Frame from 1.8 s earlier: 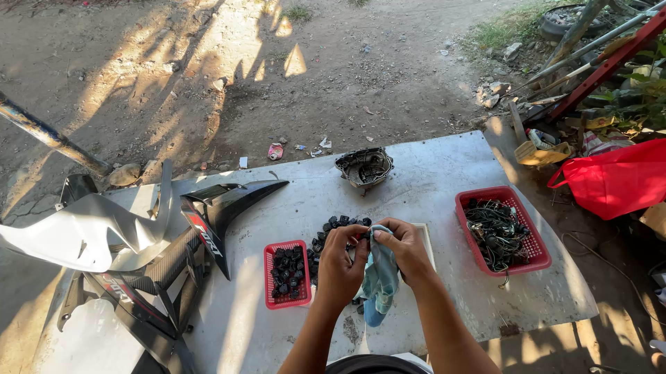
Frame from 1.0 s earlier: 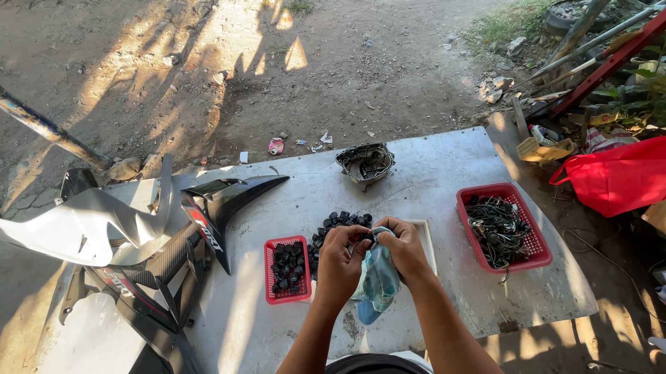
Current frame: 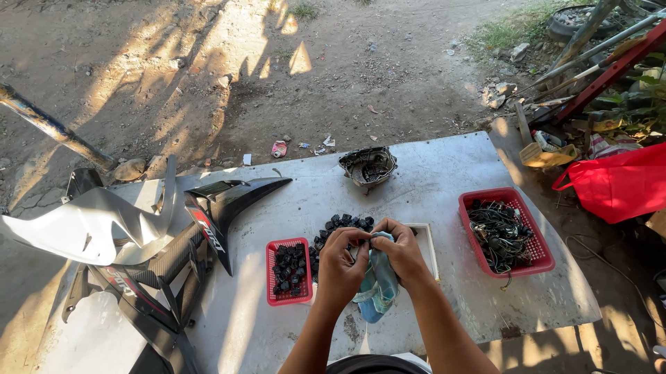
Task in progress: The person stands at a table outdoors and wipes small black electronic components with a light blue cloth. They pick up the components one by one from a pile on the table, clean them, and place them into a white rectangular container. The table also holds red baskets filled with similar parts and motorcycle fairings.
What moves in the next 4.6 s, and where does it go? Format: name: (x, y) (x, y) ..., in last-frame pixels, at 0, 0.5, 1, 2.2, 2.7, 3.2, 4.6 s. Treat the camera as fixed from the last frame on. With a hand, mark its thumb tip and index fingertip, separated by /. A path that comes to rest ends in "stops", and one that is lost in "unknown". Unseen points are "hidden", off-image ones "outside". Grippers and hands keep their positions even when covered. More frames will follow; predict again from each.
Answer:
light blue cloth: (378, 280) (380, 277) (377, 280) (364, 263) (370, 286) (372, 273) (367, 273)
left hand: (367, 244)/(371, 238) (369, 249)/(372, 239) (366, 243)/(367, 231) (361, 233)/(355, 233) (368, 238)/(361, 239) (360, 239)/(355, 241) (357, 237)/(360, 228)
right hand: (373, 242)/(372, 238) (378, 240)/(374, 233) (375, 239)/(372, 230) (367, 244)/(356, 230) (372, 249)/(363, 243) (378, 235)/(372, 231) (369, 240)/(364, 235)

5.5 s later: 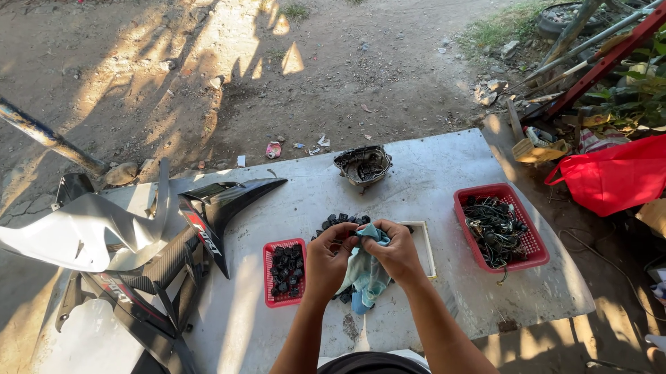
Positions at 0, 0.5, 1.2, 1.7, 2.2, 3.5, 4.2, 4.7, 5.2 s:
left hand: (356, 237)/(357, 225) (359, 237)/(360, 226) (363, 239)/(361, 227) (367, 241)/(365, 228) (366, 243)/(366, 231) (365, 243)/(361, 234) (349, 238)/(345, 232) (369, 238)/(360, 226) (359, 229)/(354, 236)
right hand: (363, 240)/(360, 238) (370, 238)/(365, 239) (371, 236)/(365, 236) (374, 241)/(368, 241) (378, 243)/(384, 248) (365, 235)/(369, 239) (349, 244)/(350, 234) (368, 228)/(363, 230) (360, 238)/(356, 234)

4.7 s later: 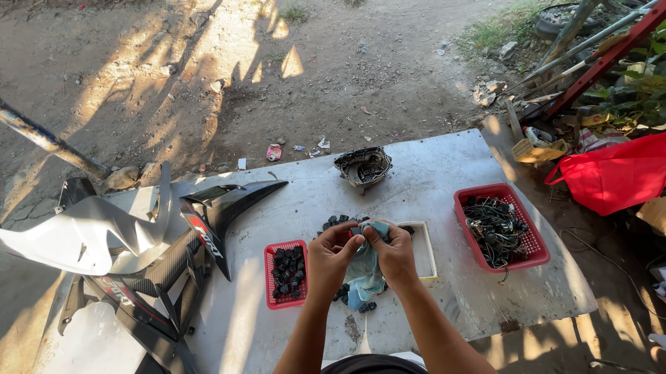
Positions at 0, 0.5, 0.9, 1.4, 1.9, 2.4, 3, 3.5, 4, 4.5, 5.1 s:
left hand: (366, 236)/(358, 225) (357, 228)/(352, 235) (358, 232)/(351, 234) (364, 234)/(357, 231) (362, 236)/(353, 232) (341, 229)/(342, 231) (346, 228)/(339, 235) (353, 229)/(350, 227) (353, 234)/(351, 232) (354, 233)/(359, 236) (356, 238)/(359, 247)
right hand: (365, 227)/(361, 229) (358, 237)/(354, 233) (360, 235)/(355, 235) (361, 234)/(358, 237) (363, 237)/(353, 233) (358, 237)/(353, 234) (383, 211)/(375, 212) (377, 222)/(363, 211) (369, 234)/(366, 211) (363, 227)/(353, 225) (363, 227)/(354, 236)

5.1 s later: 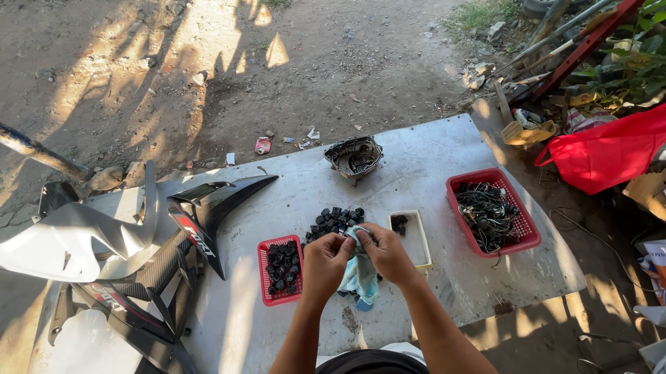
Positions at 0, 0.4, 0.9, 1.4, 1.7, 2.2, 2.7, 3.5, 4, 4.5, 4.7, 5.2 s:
light blue cloth: (360, 270) (360, 272) (359, 269) (353, 276) (351, 282) (355, 282) (355, 277) (369, 258) (348, 252) (359, 250) (369, 259) (363, 273)
left hand: (351, 240)/(355, 249) (352, 235)/(357, 241) (354, 235)/(359, 244) (351, 234)/(352, 248) (351, 235)/(348, 238) (353, 238)/(346, 253) (353, 236)/(346, 251) (336, 240)/(337, 264) (349, 244)/(350, 270) (368, 253)/(361, 261) (371, 254)/(365, 255) (349, 240)/(356, 253)
right hand: (358, 228)/(349, 237) (360, 230)/(359, 242) (362, 231)/(356, 239) (366, 240)/(351, 228) (362, 245)/(348, 225) (363, 246)/(347, 236) (361, 248)/(346, 231) (383, 222)/(373, 209) (359, 229)/(359, 247) (383, 220)/(370, 240) (389, 217)/(381, 237) (362, 238)/(358, 239)

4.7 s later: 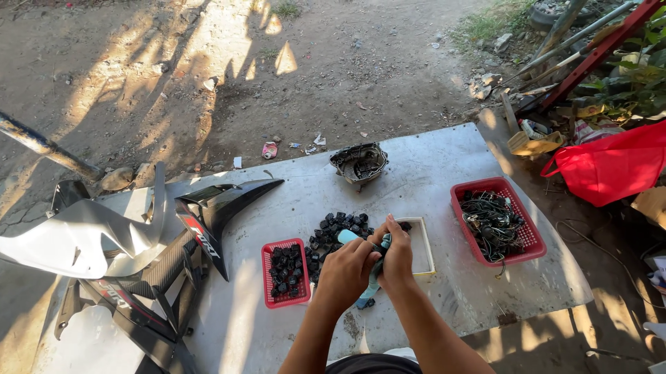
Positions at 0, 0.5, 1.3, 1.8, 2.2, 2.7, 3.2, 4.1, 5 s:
light blue cloth: (373, 260) (367, 272) (362, 272) (362, 273) (362, 273) (365, 269) (376, 270) (408, 276) (343, 279)
small black electronic component: hidden (358, 244) (357, 242) (356, 242) (360, 240) (359, 241) (368, 248) hidden (335, 257)
left hand: (375, 254)/(369, 255) (354, 239)/(360, 252) (352, 239)/(356, 256) (346, 235)/(355, 258) (349, 235)/(359, 260) (354, 237)/(360, 260) (360, 238)/(366, 266) (401, 245)/(394, 240) (334, 246)/(337, 249)
right hand: (394, 218)/(385, 238) (366, 237)/(363, 238) (362, 244)/(366, 234) (356, 241)/(356, 243) (370, 231)/(361, 240) (367, 231)/(365, 234) (372, 246)/(376, 248) (410, 233)/(400, 240) (331, 262)/(339, 260)

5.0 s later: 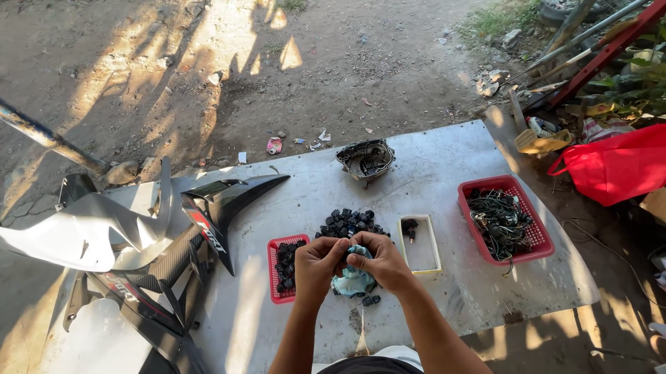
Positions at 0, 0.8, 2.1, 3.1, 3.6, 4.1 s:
small black electronic component: (346, 252) (344, 249) (352, 245) (357, 247) stops
left hand: (345, 242)/(348, 244) (341, 234)/(338, 232) (346, 234)/(353, 231) (351, 238)/(358, 236) stops
right hand: (343, 257)/(350, 255) (346, 255)/(353, 251) (352, 239)/(353, 240) (356, 244)/(361, 245) (359, 242)/(360, 246) (363, 243)/(364, 246)

